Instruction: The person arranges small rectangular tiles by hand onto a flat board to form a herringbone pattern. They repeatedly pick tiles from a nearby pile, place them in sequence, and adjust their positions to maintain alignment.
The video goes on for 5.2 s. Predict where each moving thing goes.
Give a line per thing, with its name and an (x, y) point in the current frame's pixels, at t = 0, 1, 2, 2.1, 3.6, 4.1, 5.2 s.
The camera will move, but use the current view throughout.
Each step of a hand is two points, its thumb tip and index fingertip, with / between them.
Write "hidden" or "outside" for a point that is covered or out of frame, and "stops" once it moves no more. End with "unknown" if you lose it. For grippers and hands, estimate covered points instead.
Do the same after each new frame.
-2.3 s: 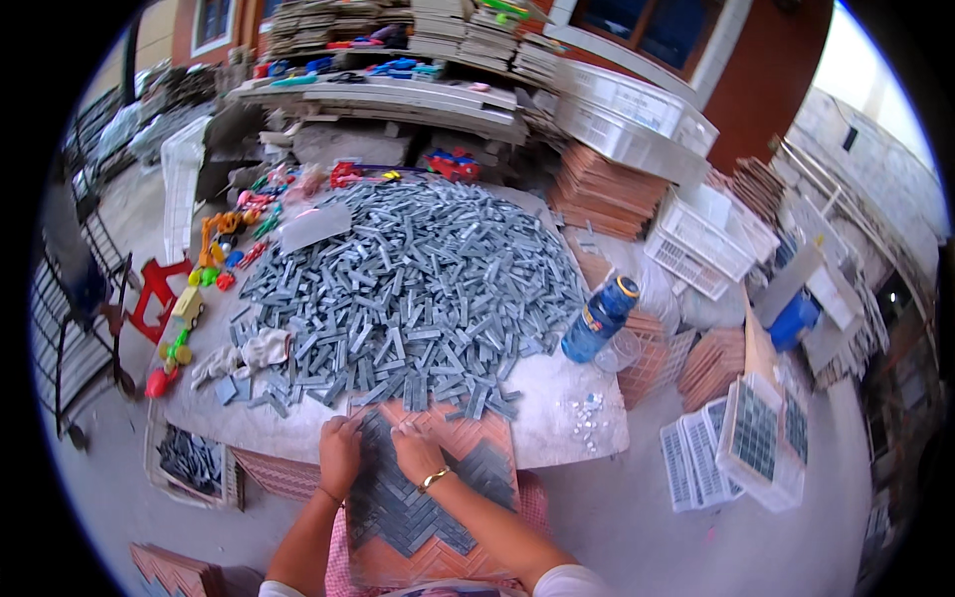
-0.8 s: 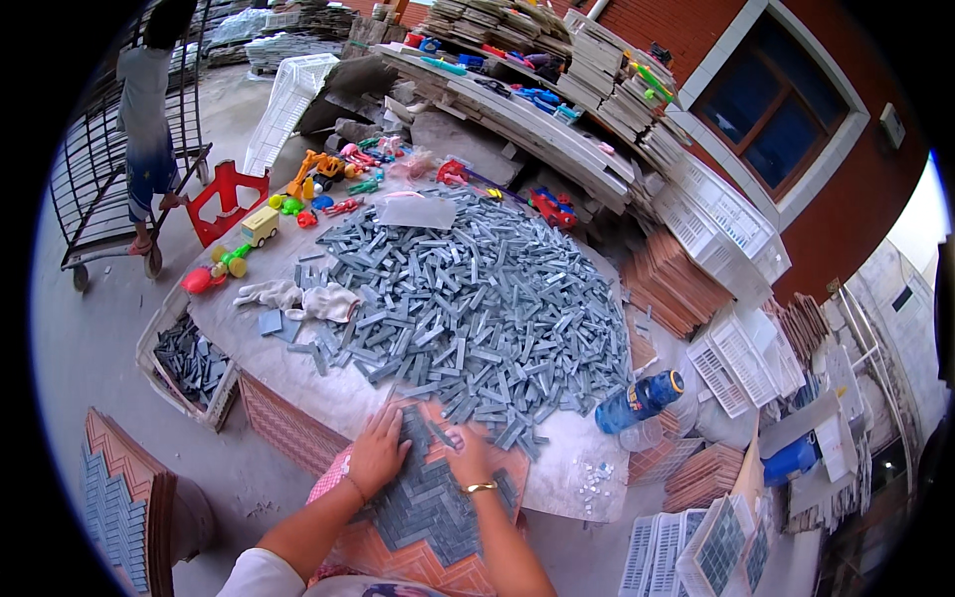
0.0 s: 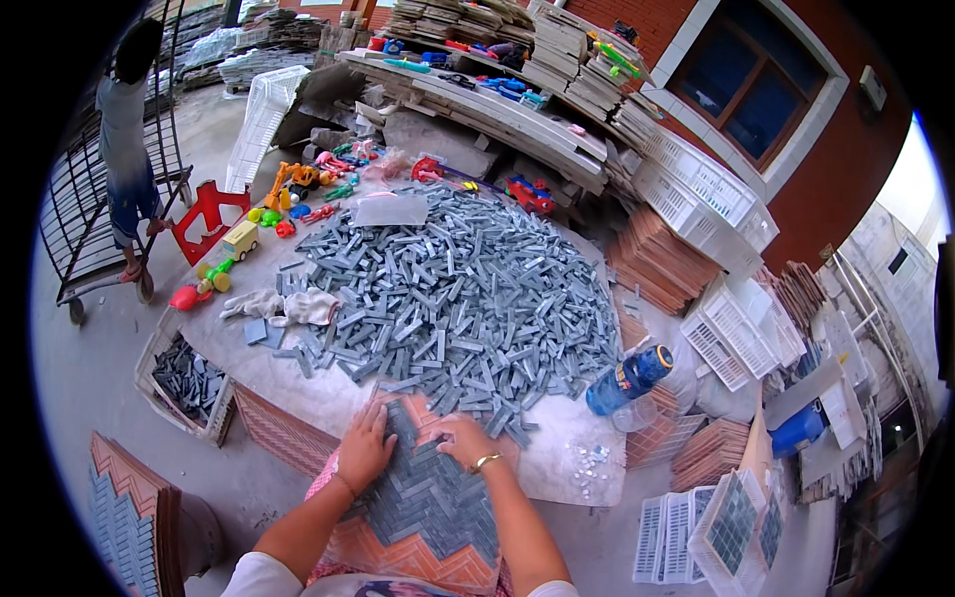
small gray rectangular tile: hidden (479, 418) (442, 433) (440, 434) hidden hidden hidden
small gray rectangular tile: hidden hidden hidden hidden (439, 396) (440, 424) hidden
right hand: (440, 444)/(436, 435) (467, 421)/(470, 418) (437, 435)/(438, 427) (434, 436)/(435, 428) (427, 402)/(447, 392) (451, 413)/(449, 412) (450, 412)/(461, 409)

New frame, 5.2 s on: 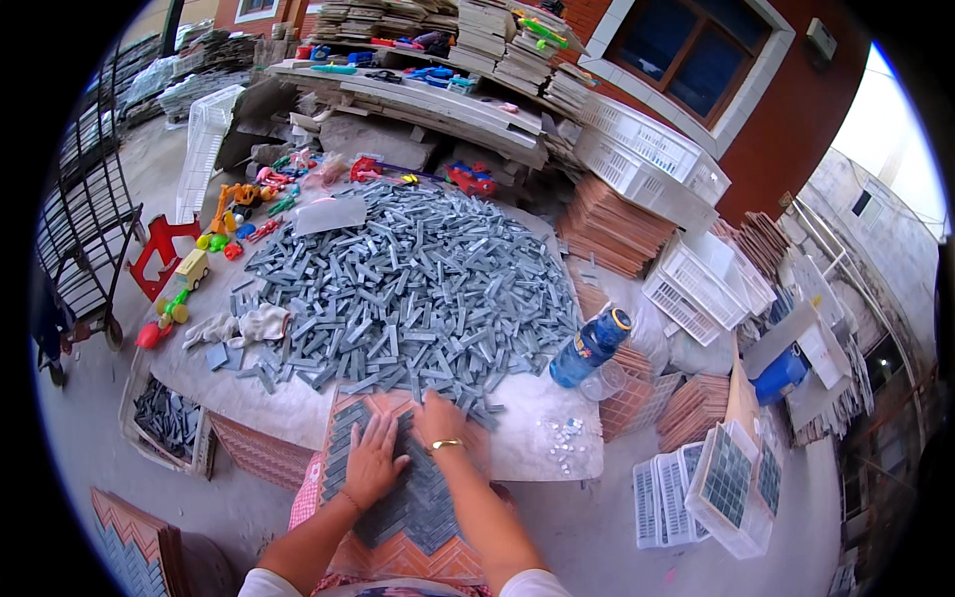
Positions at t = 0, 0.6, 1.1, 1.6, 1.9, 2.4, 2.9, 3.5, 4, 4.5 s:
small gray rectangular tile: (418, 394) (425, 444) hidden hidden hidden hidden hidden hidden hidden hidden
small gray rectangular tile: hidden hidden hidden (459, 414) (456, 416) (430, 437) (430, 441) hidden hidden hidden
small gray rectangular tile: hidden hidden hidden hidden hidden hidden hidden hidden (477, 440) (452, 438)
left hand: (404, 459)/(390, 419) (408, 464)/(394, 425) (420, 473)/(413, 432) (433, 483)/(427, 447) (432, 483)/(427, 447) (434, 484)/(429, 448) (433, 485)/(428, 447) (432, 467)/(423, 432) stops
right hand: (417, 407)/(428, 403) (427, 453)/(433, 445) (438, 434)/(447, 431) (460, 421)/(470, 418) (449, 423)/(463, 419) (435, 447)/(442, 440) (431, 439)/(435, 433) (456, 427)/(467, 426) (470, 441)/(466, 433) (448, 440)/(450, 431)

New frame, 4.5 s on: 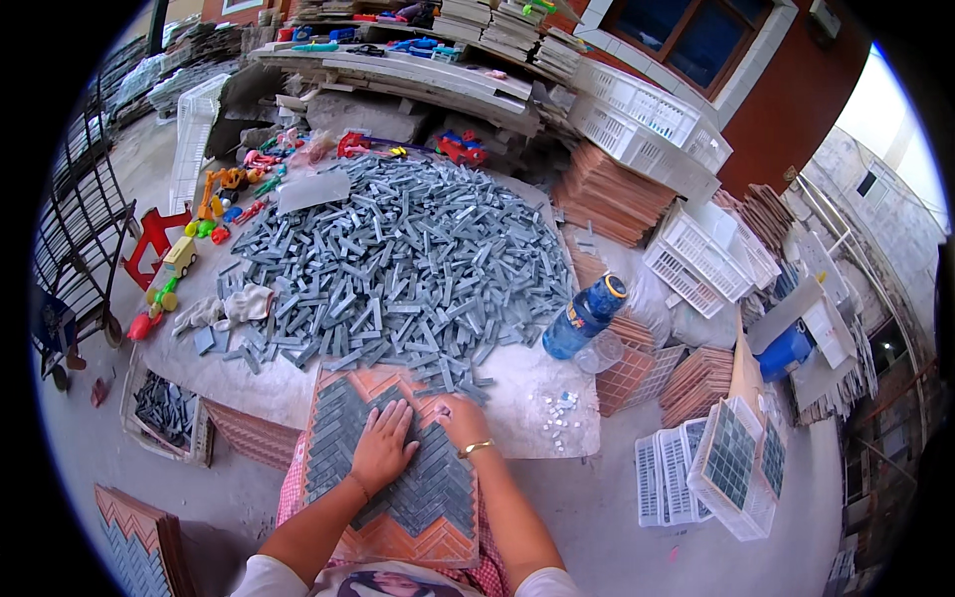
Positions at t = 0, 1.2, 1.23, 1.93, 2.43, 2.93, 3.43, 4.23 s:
small gray rectangular tile: hidden hidden hidden hidden (463, 383) (437, 405) (433, 405) hidden
left hand: (415, 445)/(408, 409) (432, 473)/(425, 435) stops
right hand: (438, 415)/(440, 407) (447, 417)/(447, 406) (447, 416)/(447, 406) (443, 410)/(445, 406) (459, 387)/(463, 382) (450, 394)/(449, 391) (446, 397)/(447, 394) (474, 421)/(477, 412)

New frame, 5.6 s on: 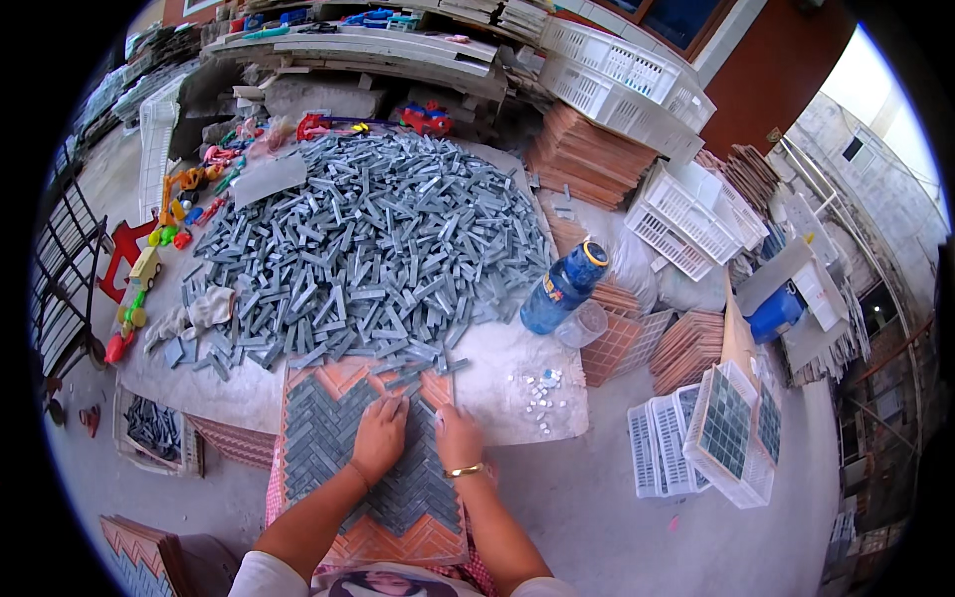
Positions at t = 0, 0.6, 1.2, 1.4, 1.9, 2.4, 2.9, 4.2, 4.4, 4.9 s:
right hand: (438, 419)/(442, 413) (436, 414)/(440, 410) (441, 407)/(442, 401) (440, 408)/(440, 403) (449, 417)/(447, 407) (445, 424)/(447, 411) (438, 435)/(446, 422) (456, 428)/(458, 423) (452, 424)/(453, 420) (454, 401)/(453, 399)

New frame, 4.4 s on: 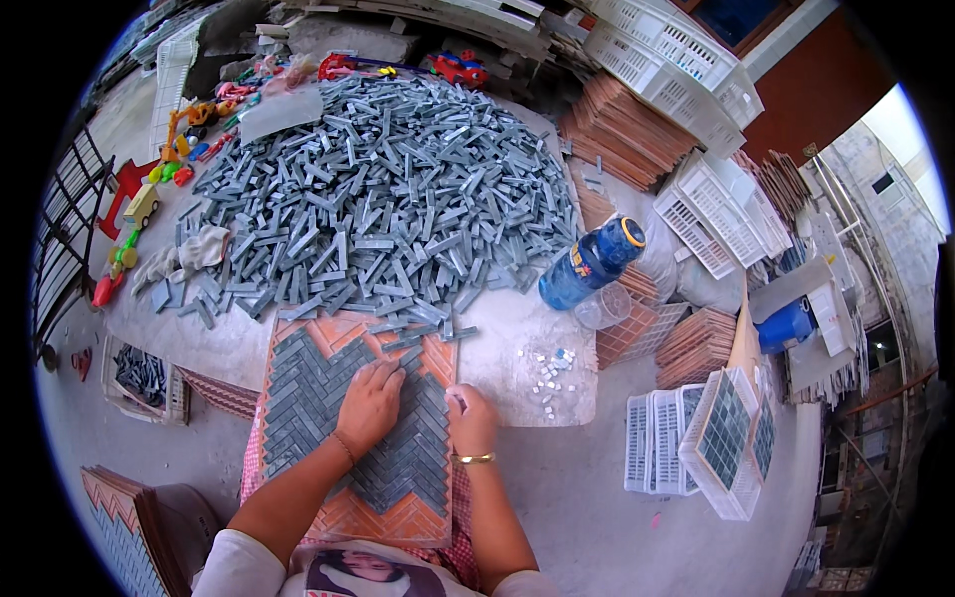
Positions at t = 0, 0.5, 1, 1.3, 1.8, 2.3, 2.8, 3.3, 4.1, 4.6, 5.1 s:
small gray rectangular tile: hidden hidden hidden hidden hidden hidden (454, 337) (445, 373) (438, 377) (440, 379) (433, 372)
right hand: (451, 395)/(452, 392) (456, 371)/(455, 368) (440, 386)/(446, 381) (444, 384)/(447, 382) (437, 384)/(441, 374) (439, 370)/(446, 368) (457, 352)/(463, 347) (458, 376)/(458, 373) (446, 394)/(452, 385) (452, 387)/(454, 378) (442, 373)/(447, 366)

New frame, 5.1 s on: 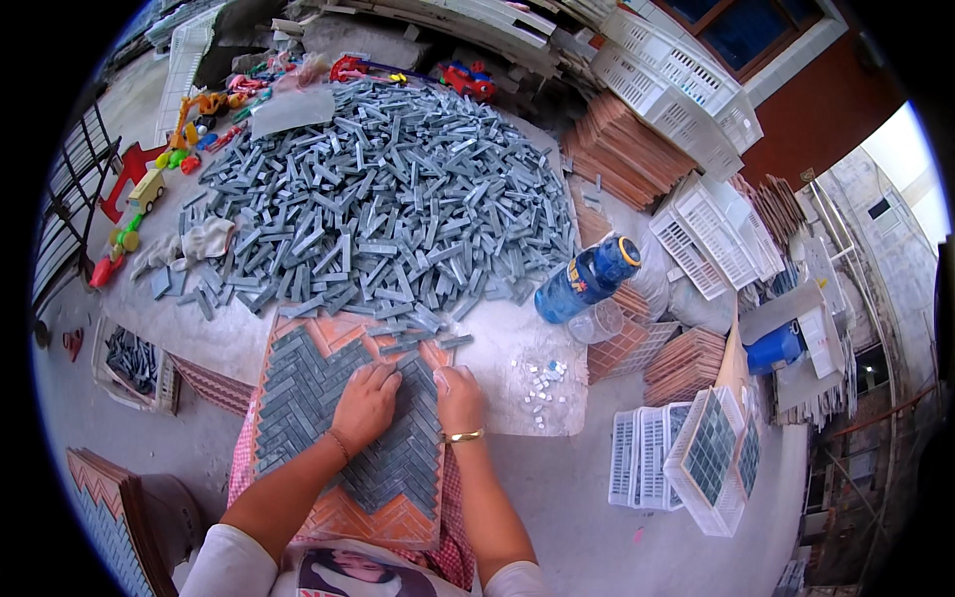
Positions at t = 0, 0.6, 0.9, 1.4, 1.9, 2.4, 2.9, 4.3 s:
right hand: (435, 380)/(440, 373) (432, 371)/(442, 361) (402, 346)/(402, 313) (432, 334)/(433, 309) (444, 346)/(433, 325) (430, 342)/(429, 329) (524, 369)/(530, 362) (502, 349)/(527, 338)

